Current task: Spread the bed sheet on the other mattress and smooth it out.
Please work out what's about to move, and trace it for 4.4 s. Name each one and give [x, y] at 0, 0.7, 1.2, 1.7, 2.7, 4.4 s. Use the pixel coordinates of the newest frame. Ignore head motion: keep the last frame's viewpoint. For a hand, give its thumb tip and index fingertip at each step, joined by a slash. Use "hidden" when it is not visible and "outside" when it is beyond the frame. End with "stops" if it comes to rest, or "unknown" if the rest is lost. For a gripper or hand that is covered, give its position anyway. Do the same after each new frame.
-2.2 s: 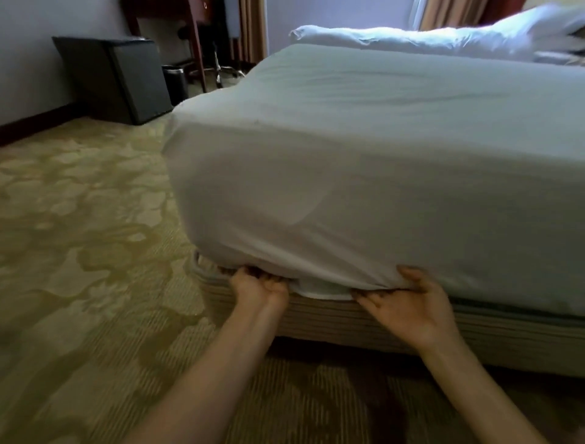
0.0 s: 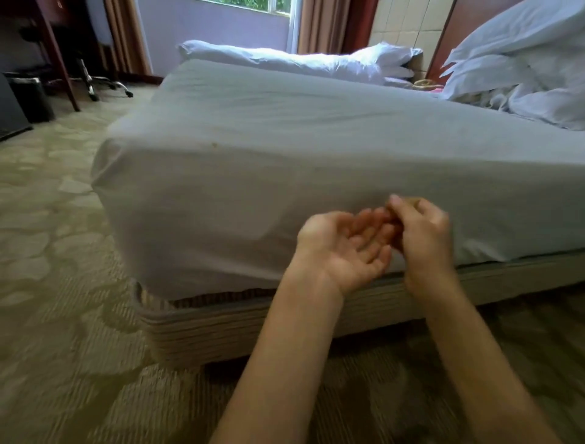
left hand: [350, 213]/[372, 212] [230, 116]/[213, 114] [327, 133]/[307, 138] [398, 96]/[379, 123] unknown
right hand: [384, 190]/[384, 201] [365, 133]/[376, 140] [336, 120]/[342, 133] [398, 121]/[425, 129] unknown

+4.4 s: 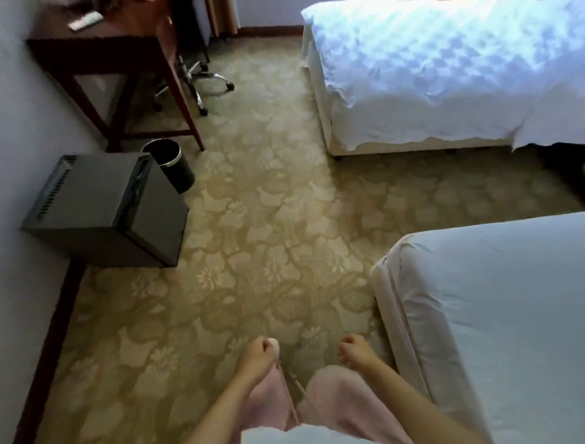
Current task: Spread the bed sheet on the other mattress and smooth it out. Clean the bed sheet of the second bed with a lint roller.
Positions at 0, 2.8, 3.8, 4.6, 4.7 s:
left hand: [269, 349]/[277, 353] outside outside outside outside
right hand: [343, 349]/[339, 352] outside outside outside outside

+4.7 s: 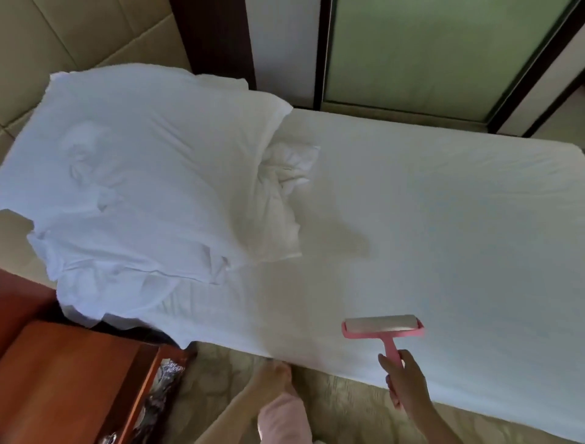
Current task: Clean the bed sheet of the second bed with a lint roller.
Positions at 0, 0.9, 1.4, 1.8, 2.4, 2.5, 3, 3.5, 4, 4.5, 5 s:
pink lint roller: [385, 333] [343, 228] [333, 175] [334, 191] [328, 168] [329, 182] [311, 184] [363, 175] [373, 227] [397, 186] [400, 206]
left hand: [280, 375]/[291, 383] [309, 267]/[289, 253] [308, 273]/[287, 256] [306, 271]/[289, 252] [306, 273]/[292, 258] [306, 273]/[291, 258] [297, 272]/[291, 268] [299, 269]/[291, 263] [306, 268]/[297, 256] [305, 270]/[294, 260] [309, 266]/[294, 262]
right hand: [381, 362]/[386, 364] [339, 256]/[339, 269] [332, 195]/[332, 200] [332, 220]/[332, 227] [332, 180]/[333, 176] [334, 202]/[335, 198] [309, 200]/[310, 194] [369, 195]/[370, 191] [368, 260]/[370, 256] [405, 200]/[406, 198] [402, 231]/[401, 230]

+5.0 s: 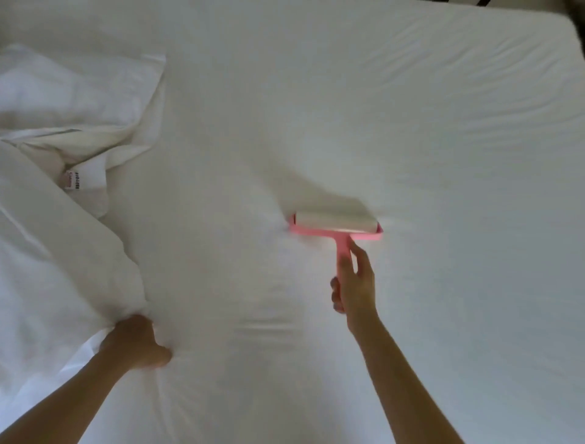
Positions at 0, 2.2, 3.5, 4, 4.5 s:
pink lint roller: [337, 232] [354, 399] outside outside [407, 384]
left hand: [174, 349]/[150, 334] [225, 423]/[231, 414] outside outside outside
right hand: [344, 246]/[342, 238] [377, 429]/[365, 419] outside/[193, 416] outside [428, 379]/[438, 386]

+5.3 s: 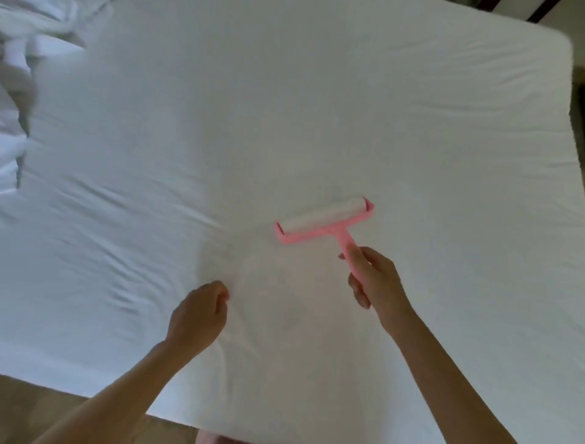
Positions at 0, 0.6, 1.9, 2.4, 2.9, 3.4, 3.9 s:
pink lint roller: [329, 225] [318, 133] [349, 167] [433, 152] [458, 101] [467, 119] [494, 125]
left hand: [220, 292]/[227, 294] [238, 233]/[222, 198] [261, 182]/[246, 159] [348, 161]/[335, 145] [360, 180]/[345, 150] stops
right hand: [348, 243]/[341, 261] [321, 153]/[313, 167] [345, 185]/[330, 198] [425, 169]/[438, 166] [455, 114]/[464, 107] [467, 134]/[476, 125] [490, 141]/[502, 133]

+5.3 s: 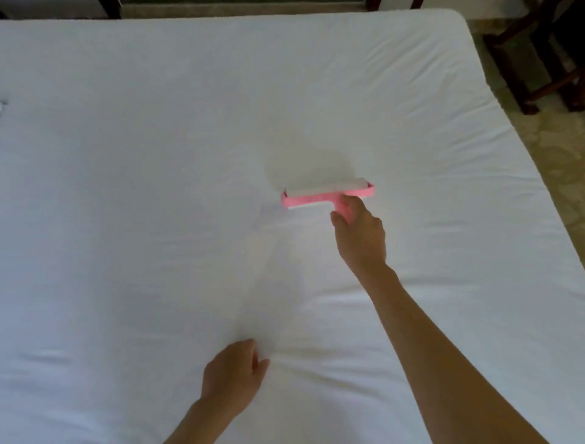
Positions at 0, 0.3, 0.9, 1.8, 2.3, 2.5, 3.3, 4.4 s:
pink lint roller: [330, 195] [352, 335] [304, 326] outside [293, 300] [348, 350] [484, 344] hidden
left hand: [270, 348]/[252, 362] [252, 377]/[240, 390] [200, 409]/[195, 431] [168, 443]/outside [247, 418]/[245, 432] [273, 409]/[272, 424] outside unknown
right hand: [337, 214]/[342, 198] [358, 377]/[353, 330] [311, 371]/[311, 332] outside [306, 319]/[298, 295] [371, 369]/[355, 341] [503, 356]/[480, 328] unknown

